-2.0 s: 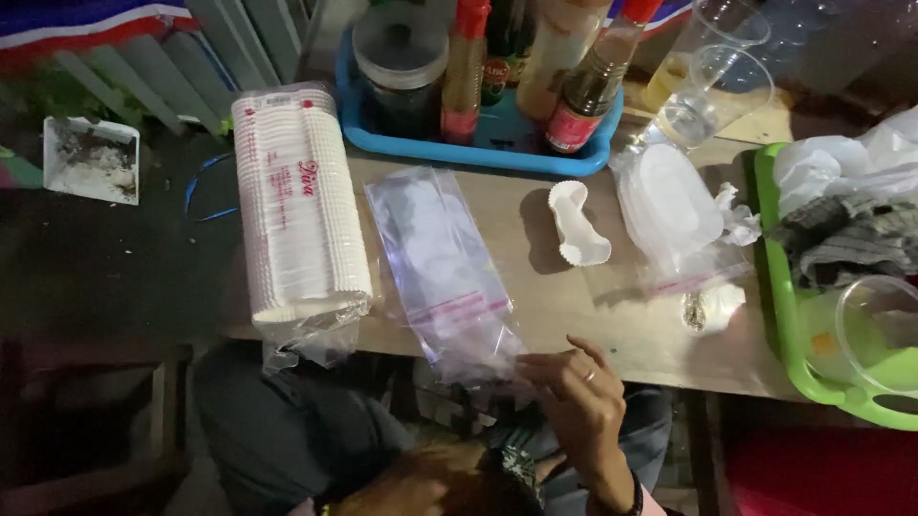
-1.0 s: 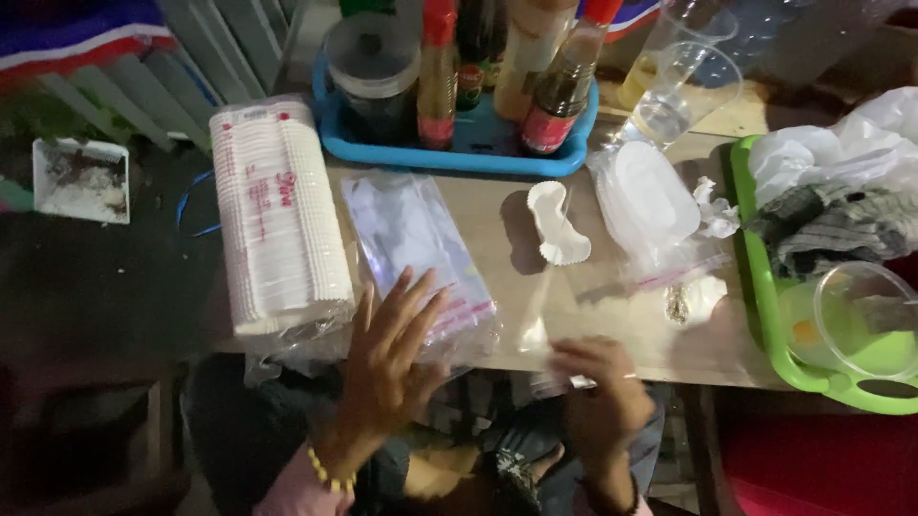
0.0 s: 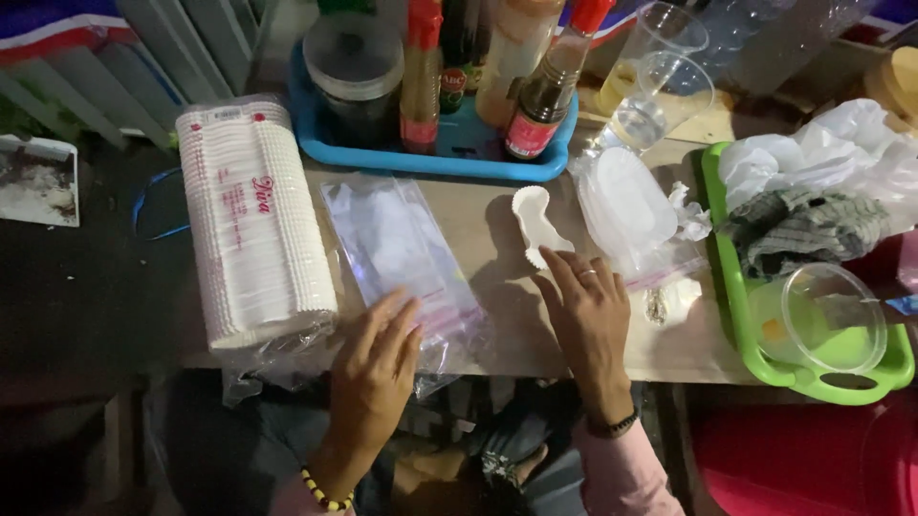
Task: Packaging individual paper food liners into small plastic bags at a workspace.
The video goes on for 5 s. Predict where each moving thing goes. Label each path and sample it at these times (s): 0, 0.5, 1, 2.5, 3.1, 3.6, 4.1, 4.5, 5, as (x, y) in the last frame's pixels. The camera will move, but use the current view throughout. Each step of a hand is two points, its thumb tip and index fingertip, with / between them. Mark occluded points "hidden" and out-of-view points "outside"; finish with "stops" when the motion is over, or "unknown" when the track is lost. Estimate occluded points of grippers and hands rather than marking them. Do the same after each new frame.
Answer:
small stack of white paper liners: (539, 229) (471, 339) (495, 361) (539, 275) (553, 235) stops
single white paper liner: hidden hidden hidden (642, 382) (556, 362) (534, 400) (528, 401) (525, 408) (538, 394)
left hand: (420, 328)/(418, 299) (482, 391)/(450, 305) (499, 402)/(477, 326) (530, 274)/(531, 243) (585, 392)/(552, 317) (510, 393)/(528, 343) (507, 381)/(518, 344) (509, 393)/(525, 362) (494, 378)/(481, 320)
right hand: (537, 272)/(542, 250) (492, 400)/(484, 404) (507, 387)/(496, 379) (665, 401)/(672, 412) (547, 396)/(544, 387) (557, 369)/(562, 359) (553, 368)/(554, 365) (547, 366)/(547, 376) (549, 396)/(574, 387)

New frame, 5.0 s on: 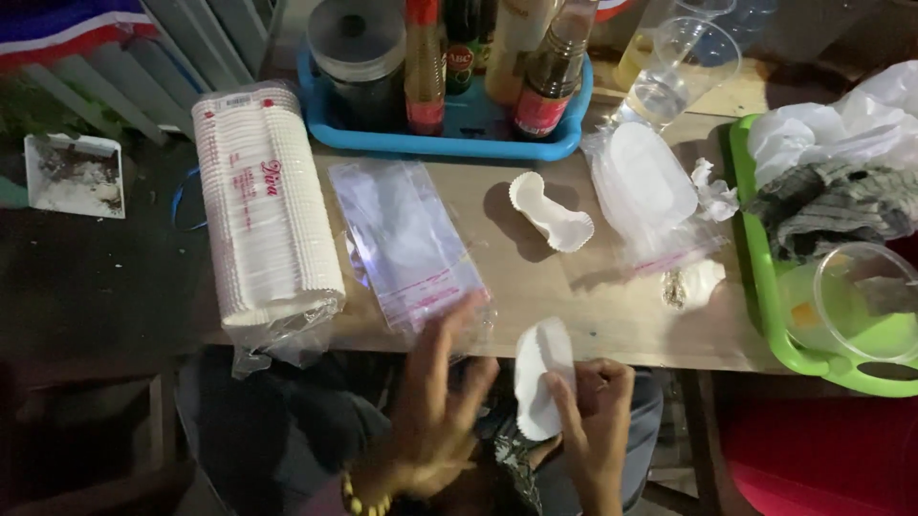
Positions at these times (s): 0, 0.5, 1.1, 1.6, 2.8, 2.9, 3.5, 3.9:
single white paper liner: (544, 378) (571, 379) (543, 382) (524, 341) (473, 384) (473, 385) (487, 390) (485, 381)
small clear plastic bag: hidden hidden hidden hidden (411, 237) (411, 239) (464, 243) (464, 265)
left hand: (487, 357)/(478, 300) (431, 317)/(448, 281) (420, 324)/(435, 303) (419, 296)/(432, 284) (428, 300)/(446, 279) (429, 302)/(449, 285) (449, 316)/(453, 284) (454, 328)/(459, 294)
right hand: (554, 381)/(582, 372) (572, 397)/(574, 379) (545, 400)/(540, 369) (537, 361)/(530, 321) (501, 417)/(476, 390) (501, 414)/(480, 386) (514, 397)/(483, 388) (510, 389)/(481, 380)

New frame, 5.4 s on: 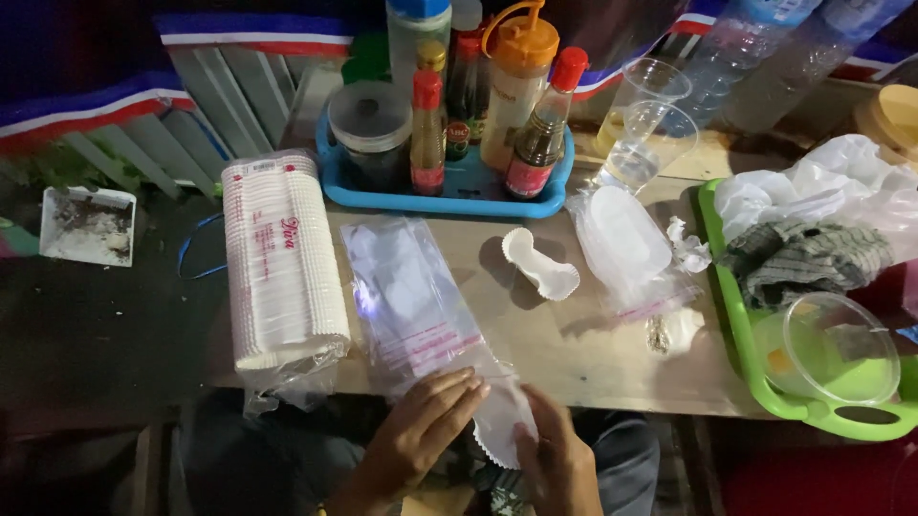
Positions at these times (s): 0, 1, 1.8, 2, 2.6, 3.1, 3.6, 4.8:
single white paper liner: (502, 420) (488, 425) (480, 401) (484, 401) (483, 402) (476, 403) (455, 402) (463, 398)
small clear plastic bag: (468, 370) (466, 372) (458, 374) (461, 374) (458, 375) (457, 382) (446, 382) (459, 385)
left hand: (466, 419)/(487, 387) (425, 365)/(463, 335) (459, 364)/(474, 338) (470, 374)/(484, 344) (465, 395)/(486, 381) (430, 396)/(444, 361) (420, 355)/(447, 329) (438, 364)/(462, 331)
right hand: (522, 427)/(523, 392) (518, 447)/(499, 400) (483, 443)/(470, 408) (469, 441)/(458, 402) (464, 452)/(458, 381) (467, 459)/(442, 391) (449, 465)/(434, 403) (487, 450)/(447, 412)

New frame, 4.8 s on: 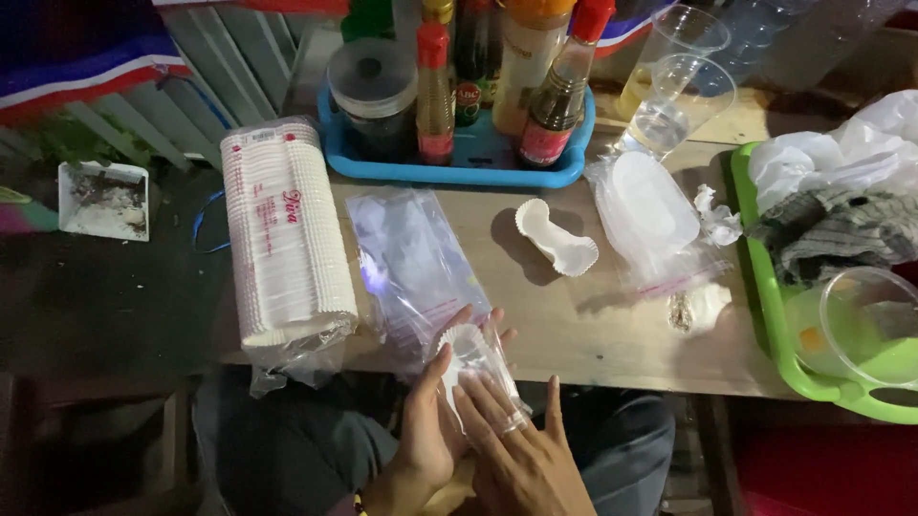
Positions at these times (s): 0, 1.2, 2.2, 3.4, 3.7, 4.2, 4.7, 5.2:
single white paper liner: (473, 380) (477, 372) (477, 388) (458, 393) (460, 389) (447, 377) (458, 378) (456, 374)
small clear plastic bag: (469, 367) (474, 368) (479, 391) (471, 392) (470, 393) (454, 379) (467, 382) (462, 380)
left hand: (447, 345)/(473, 310) (448, 349)/(484, 311) (449, 369)/(501, 331) (424, 367)/(444, 315) (443, 368)/(478, 333) (422, 347)/(448, 314) (446, 349)/(436, 320) (443, 344)/(433, 313)
right hand: (498, 433)/(456, 395) (491, 450)/(467, 399) (492, 456)/(468, 420) (490, 442)/(462, 423) (484, 440)/(464, 418) (522, 427)/(512, 423) (512, 404)/(504, 389) (499, 417)/(488, 405)

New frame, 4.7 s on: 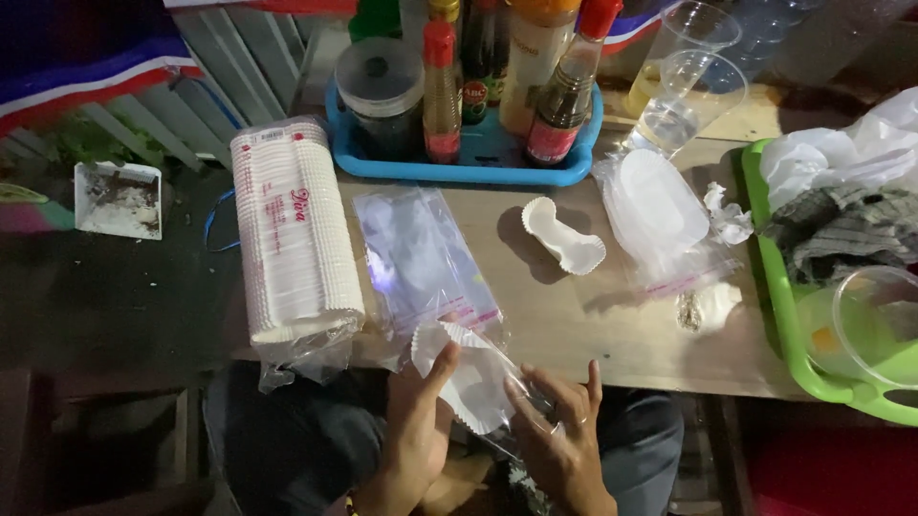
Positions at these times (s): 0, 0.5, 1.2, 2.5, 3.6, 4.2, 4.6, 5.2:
single white paper liner: (463, 376) (461, 372) (464, 386) (489, 414) (494, 380) (492, 373) (497, 374) (500, 376)
small clear plastic bag: (472, 380) (467, 378) (475, 393) (510, 420) (517, 397) (513, 393) stops
left hand: (451, 347)/(442, 317) (448, 342)/(438, 311) (472, 360)/(487, 342) (466, 376)/(456, 348) (460, 391)/(432, 317) (486, 389)/(463, 339) (492, 382)/(466, 331) (502, 405)/(479, 354)
right hand: (517, 402)/(509, 387) (504, 415)/(493, 403) (503, 412)/(497, 410) (537, 410)/(557, 370) (536, 406)/(551, 380) (542, 393)/(551, 362) (512, 409)/(541, 351) (561, 389)/(553, 414)

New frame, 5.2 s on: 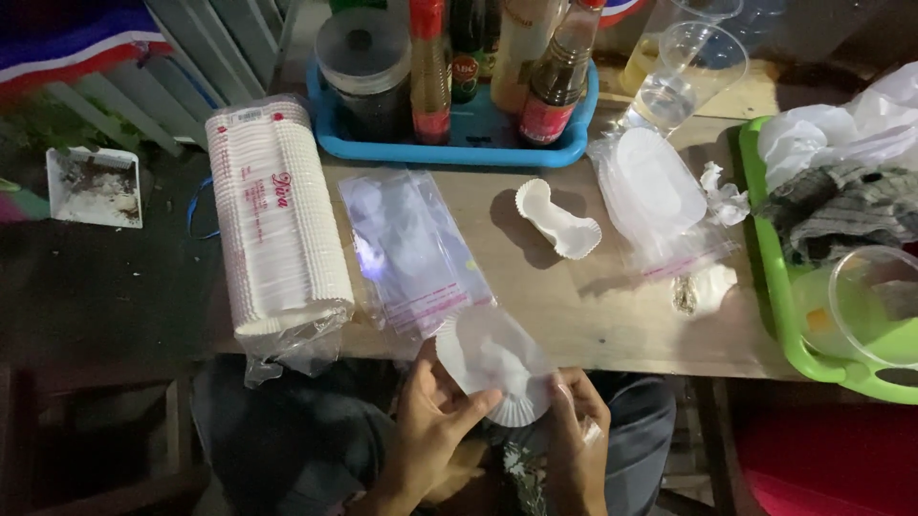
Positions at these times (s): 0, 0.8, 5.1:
single white paper liner: (493, 365) (491, 380) (656, 192)
small clear plastic bag: (508, 377) (507, 390) (662, 208)
left hand: (496, 395)/(472, 343) (441, 340)/(443, 317) unknown

